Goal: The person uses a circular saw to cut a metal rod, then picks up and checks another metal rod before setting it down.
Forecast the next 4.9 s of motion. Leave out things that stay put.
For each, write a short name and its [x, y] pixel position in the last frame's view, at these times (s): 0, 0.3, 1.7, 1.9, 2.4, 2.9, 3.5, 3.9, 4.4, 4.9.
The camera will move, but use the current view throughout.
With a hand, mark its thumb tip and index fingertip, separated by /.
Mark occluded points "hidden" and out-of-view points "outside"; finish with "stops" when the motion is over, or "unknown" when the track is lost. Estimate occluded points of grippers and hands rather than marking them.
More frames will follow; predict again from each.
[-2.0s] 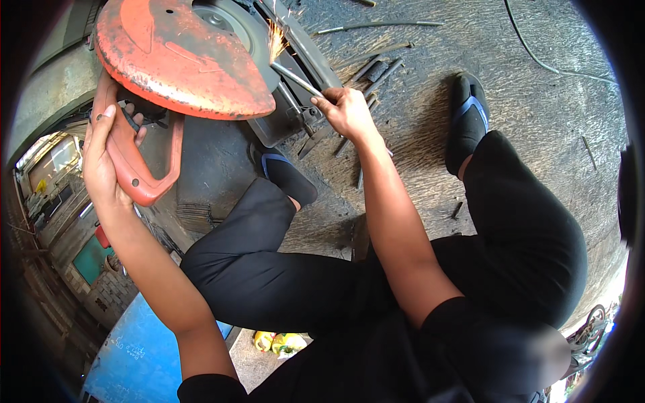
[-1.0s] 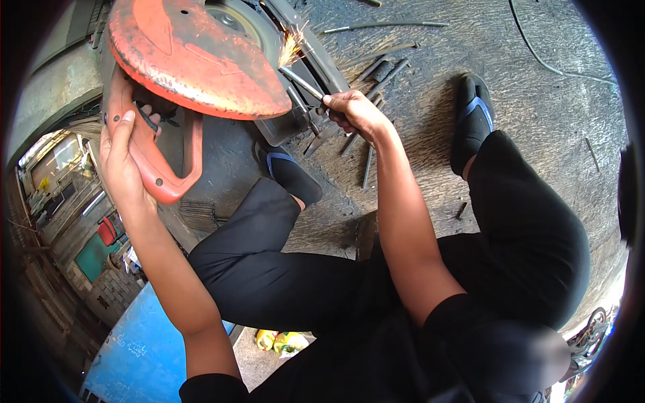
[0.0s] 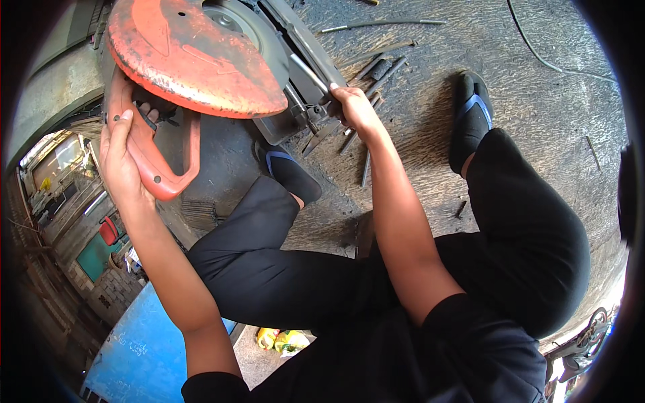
red circular chop saw: [192, 66] [192, 68] [192, 68] [192, 68] [192, 69] [192, 68] [192, 67] [191, 73] [195, 81] [195, 83]
long metal rod: [333, 96] [331, 105] [338, 102] [336, 104] [326, 110] [323, 107] [323, 103] [363, 68] [371, 63] [338, 57]
right hand: [327, 90]/[325, 104] [327, 92]/[320, 107] [331, 89]/[324, 102] [333, 87]/[321, 103] [320, 100]/[319, 113] [317, 102]/[316, 114] [317, 103]/[320, 103] [339, 63]/[353, 59] [349, 41]/[349, 55] [338, 46]/[335, 50]

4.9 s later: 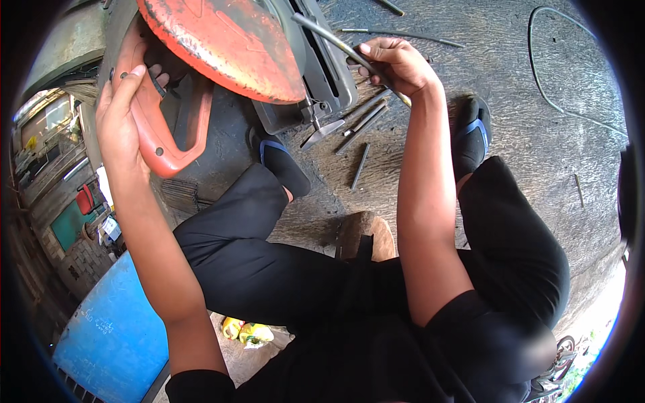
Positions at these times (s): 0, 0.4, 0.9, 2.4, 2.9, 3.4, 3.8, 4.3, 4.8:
red circular chop saw: [214, 54] [214, 54] [213, 53] [207, 42] stops
long metal rod: [360, 58] [365, 57] [389, 54] [381, 54] [383, 55] [380, 58] stops
right hand: [362, 48]/[358, 52] [360, 50]/[362, 53] [358, 46]/[363, 44] [346, 48]/[352, 45] [355, 50]/[357, 50] [350, 50]/[349, 53] [350, 54]/[350, 56] [349, 59]/[351, 51] [358, 54]/[357, 55]

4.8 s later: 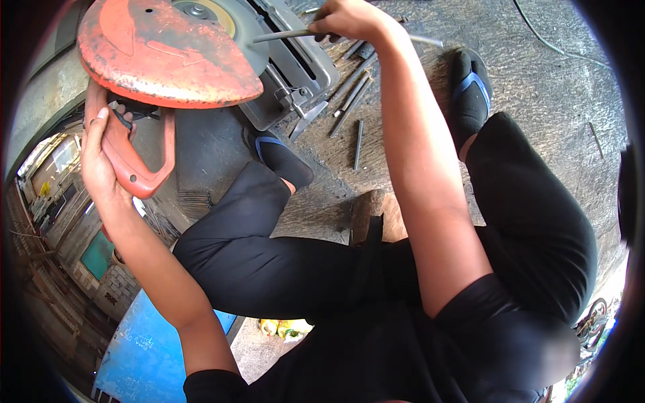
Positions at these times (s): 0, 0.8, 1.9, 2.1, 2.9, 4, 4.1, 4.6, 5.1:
red circular chop saw: [166, 62] [167, 73] [166, 65] [167, 65] [165, 67] [113, 107] stops
long metal rod: [345, 32] [337, 47] [340, 19] [342, 19] [340, 41] [130, 333] [132, 344] [114, 355] [116, 353]
left hand: [102, 107]/[101, 90] [106, 106]/[108, 95] [103, 105]/[103, 85] [103, 106]/[105, 88] [101, 103]/[101, 84] [112, 341]/[98, 315] [114, 352]/[99, 332] [114, 369]/[103, 358] [122, 366]/[108, 352]
right hand: [317, 32]/[319, 32] [334, 43]/[330, 44] [306, 21]/[311, 19] [303, 19]/[310, 16] [310, 33]/[311, 29] [147, 332]/[142, 314] [149, 342]/[144, 323] [131, 358]/[115, 334] [137, 362]/[118, 339]

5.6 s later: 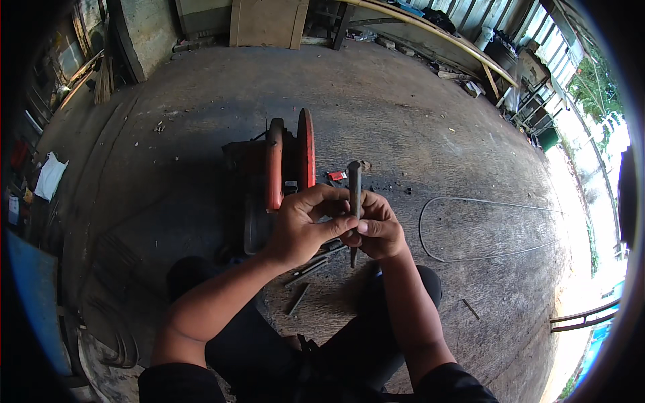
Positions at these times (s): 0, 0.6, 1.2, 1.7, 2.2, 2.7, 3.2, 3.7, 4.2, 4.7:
long metal rod: [356, 214] [354, 210] [338, 188] [338, 182] [353, 181] [356, 181] [330, 183] [196, 223] [80, 293] [127, 288]
left hand: [353, 221]/[354, 203] [355, 218]/[359, 191] [343, 193]/[348, 182] [330, 181]/[331, 175] [326, 174]/[303, 141] [326, 174]/[307, 138] [319, 189]/[304, 160] [191, 229]/[196, 219] [66, 294]/[67, 286] [123, 284]/[126, 284]
right hand: [358, 222]/[358, 212] [394, 176]/[381, 162] [377, 188]/[378, 166] [368, 186]/[372, 166] [361, 186]/[362, 173] [358, 185]/[360, 173] [361, 181]/[353, 182] [228, 204]/[223, 216] [85, 286]/[83, 273] [127, 289]/[127, 286]

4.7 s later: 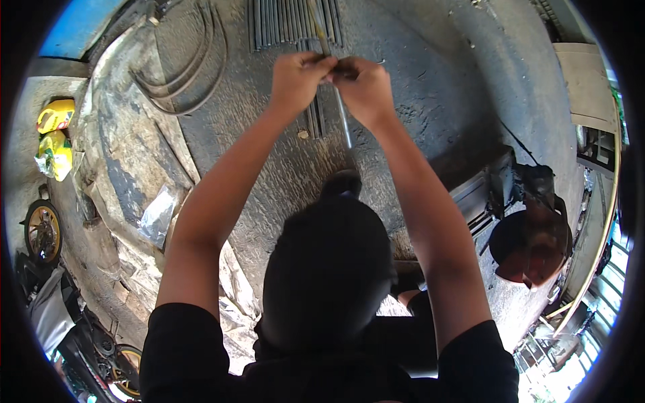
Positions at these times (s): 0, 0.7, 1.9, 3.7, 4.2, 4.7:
long metal rod: [332, 71] [315, 91] hidden hidden hidden hidden
left hand: [332, 60]/[330, 61] [313, 87]/[298, 85] [369, 110]/[366, 95] [561, 283]/[563, 269] [561, 273]/[567, 262] [559, 277]/[564, 265]
right hand: [335, 75]/[335, 68] [322, 91]/[326, 89] [385, 117]/[392, 110] [392, 240]/[392, 234] [432, 242]/[434, 243] [374, 239]/[375, 235]

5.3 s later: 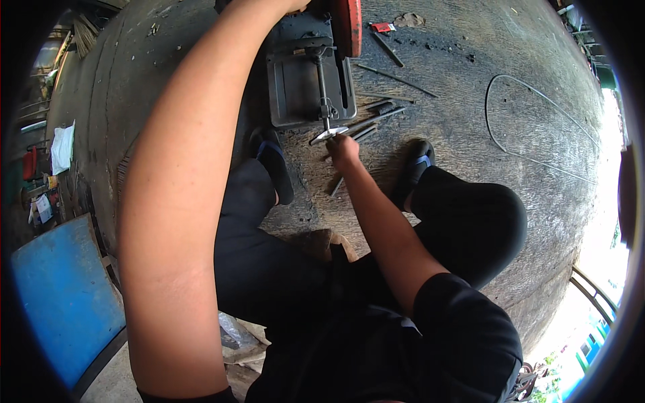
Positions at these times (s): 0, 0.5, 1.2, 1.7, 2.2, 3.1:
red circular chop saw: [324, 30] [329, 35] [327, 31] [324, 30] [323, 20] [333, 7]
short metal rod: [338, 183] [338, 183] [342, 176] [299, 162] [283, 89] [291, 80]
right hand: [331, 135]/[331, 135] [299, 174]/[298, 169] [336, 178]/[347, 179] [298, 174]/[297, 171] [282, 100]/[281, 103] [282, 94]/[278, 99]

